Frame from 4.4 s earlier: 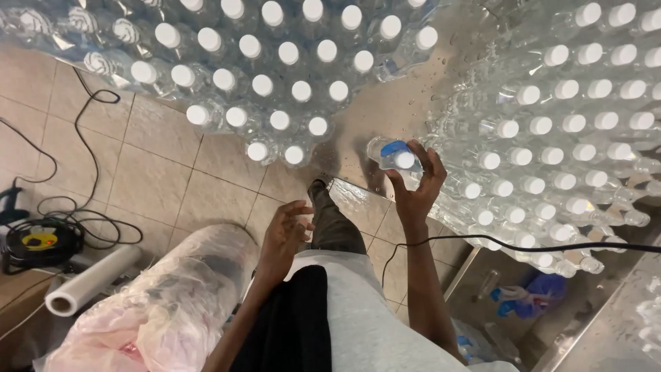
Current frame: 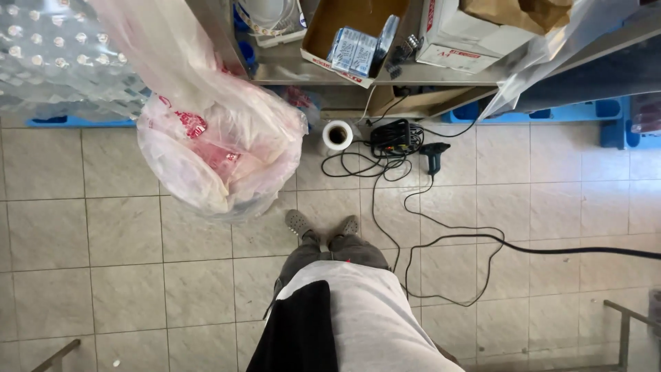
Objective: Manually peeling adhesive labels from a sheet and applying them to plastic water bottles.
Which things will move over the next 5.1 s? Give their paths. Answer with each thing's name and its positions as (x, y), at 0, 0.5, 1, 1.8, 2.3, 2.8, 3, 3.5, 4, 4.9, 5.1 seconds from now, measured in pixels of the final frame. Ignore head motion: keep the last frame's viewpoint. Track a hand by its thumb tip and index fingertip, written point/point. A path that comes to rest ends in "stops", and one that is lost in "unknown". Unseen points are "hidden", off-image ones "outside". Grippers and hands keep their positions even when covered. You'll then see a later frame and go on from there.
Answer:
plastic-wrapped pack of blue and white labels: (352, 52) (352, 52) (352, 60) (310, 128) (293, 188) (286, 180) (288, 179) (295, 180) (285, 198) (256, 201) (260, 198)

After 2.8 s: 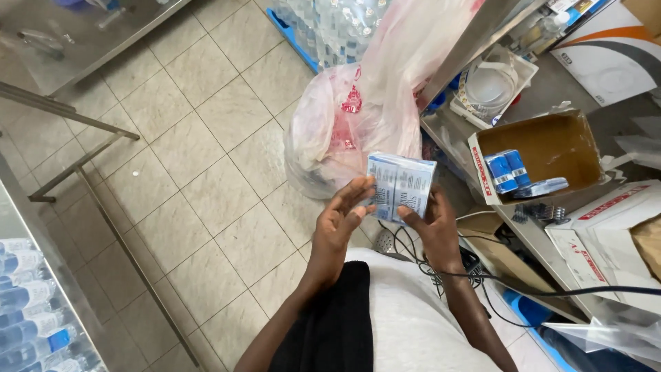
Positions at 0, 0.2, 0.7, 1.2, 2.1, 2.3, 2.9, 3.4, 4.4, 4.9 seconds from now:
plastic-wrapped pack of blue and white labels: (400, 188) (401, 189) (400, 195) (387, 196) (364, 179) (367, 181) (363, 198) (358, 186) (351, 197) (349, 201)
left hand: (364, 210)/(363, 177) (367, 213)/(374, 182) (367, 206)/(376, 185) (367, 195)/(368, 195) (347, 199)/(350, 192) (346, 202)/(351, 198) (328, 202)/(352, 191) (339, 203)/(352, 184) (353, 206)/(342, 194) (342, 211)/(339, 190)
right hand: (397, 210)/(413, 183) (391, 213)/(412, 190) (397, 216)/(418, 196) (388, 214)/(399, 190) (365, 200)/(377, 174) (372, 203)/(387, 179) (372, 207)/(373, 184) (364, 199)/(370, 179) (357, 200)/(367, 194) (372, 212)/(376, 216)

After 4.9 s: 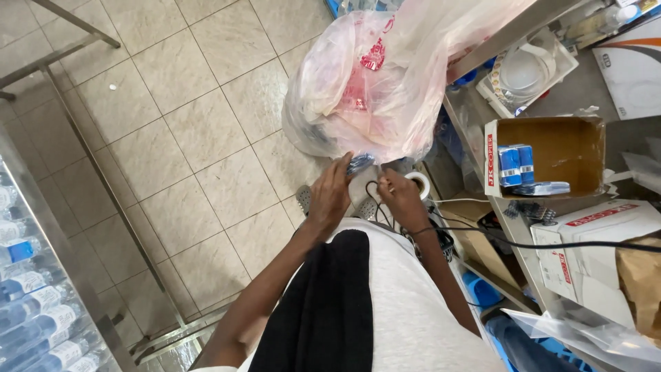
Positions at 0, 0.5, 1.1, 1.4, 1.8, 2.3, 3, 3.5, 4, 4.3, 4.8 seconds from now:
plastic-wrapped pack of blue and white labels: (359, 165) (372, 204) (368, 181) (358, 175) (365, 180) (353, 175) (363, 178) (370, 186) (359, 174) (367, 182) (362, 178)
left hand: (350, 175)/(352, 152) (361, 199)/(372, 176) (358, 158)/(369, 166) (349, 153)/(356, 162) (359, 159)/(357, 162) (343, 153)/(345, 160) (355, 157)/(354, 161) (361, 164)/(365, 176) (349, 155)/(346, 155) (354, 159)/(360, 169) (350, 156)/(352, 165)
right hand: (380, 182)/(382, 186) (427, 179)/(425, 170) (432, 193)/(429, 187) (458, 180)/(460, 168) (393, 200)/(399, 178) (393, 195)/(399, 190) (402, 195)/(409, 190) (409, 219)/(410, 214) (407, 197)/(415, 199) (401, 214)/(408, 212) (416, 200)/(408, 197)

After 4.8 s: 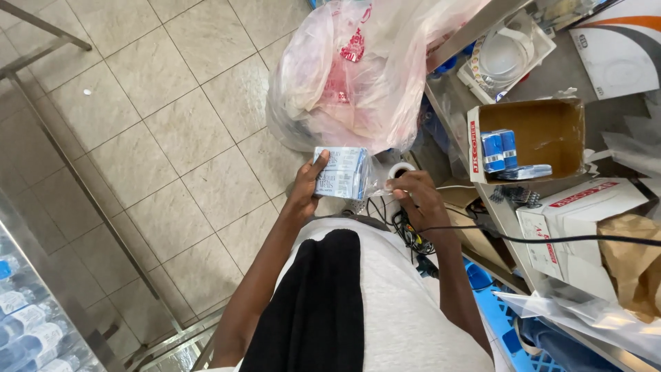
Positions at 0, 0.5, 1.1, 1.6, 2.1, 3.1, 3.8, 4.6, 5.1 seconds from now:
plastic-wrapped pack of blue and white labels: (341, 173) (340, 173) (337, 168) (334, 172) (340, 181) (349, 186) (350, 192) stops
left hand: (328, 150)/(332, 159) (329, 150)/(330, 157) (325, 148)/(325, 152) (323, 151)/(322, 156) (330, 160)/(332, 152) (339, 165)/(346, 172) (343, 171)/(351, 178) stops
right hand: (396, 191)/(388, 188) (391, 188)/(392, 183) (387, 191)/(392, 182) (388, 189)/(393, 179) (388, 188)/(389, 171) (401, 176)/(396, 181) (392, 184)/(398, 172) (423, 168)/(430, 168) (385, 201)/(382, 182)

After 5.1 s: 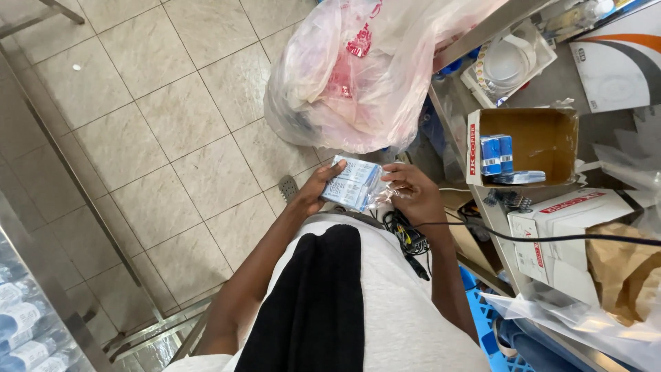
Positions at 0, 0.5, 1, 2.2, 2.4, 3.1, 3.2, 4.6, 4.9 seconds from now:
plastic-wrapped pack of blue and white labels: (351, 184) (357, 184) (385, 176) (395, 173) (394, 179) (379, 184) (381, 186) (369, 172) (372, 172)
left hand: (346, 161)/(351, 170) (348, 164)/(351, 170) (381, 188)/(392, 151) (403, 204)/(391, 178) (401, 188)/(388, 180) (394, 194)/(390, 198) (395, 194)/(393, 196) (383, 177)/(383, 142) (362, 170)/(375, 157)
right hand: (387, 194)/(386, 175) (392, 175)/(389, 168) (400, 159)/(395, 152) (423, 157)/(418, 153) (417, 163)/(413, 159) (393, 168)/(397, 168) (392, 168)/(396, 168) (378, 164)/(377, 163) (380, 164)/(377, 158)

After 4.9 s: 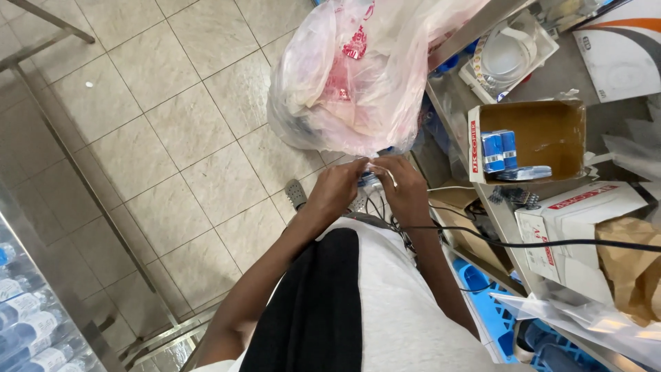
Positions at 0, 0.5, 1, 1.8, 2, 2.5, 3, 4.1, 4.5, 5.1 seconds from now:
plastic-wrapped pack of blue and white labels: (368, 177) (369, 158) (389, 153) (392, 170) (386, 169) (383, 170) (372, 187) stops
left hand: (358, 175)/(370, 161) (362, 160)/(366, 143) (381, 214)/(366, 136) (373, 185)/(396, 139) (370, 176)/(392, 139) (368, 170)/(384, 147) (384, 188)/(360, 167) (383, 169)/(347, 196) stops
right hand: (374, 169)/(370, 162) (378, 169)/(375, 157) (408, 166)/(399, 168) (410, 190)/(408, 173) (402, 192)/(412, 174) (394, 195)/(410, 180) (397, 210)/(404, 203) (385, 211)/(386, 213) (388, 211)/(397, 223) (386, 215)/(385, 210)

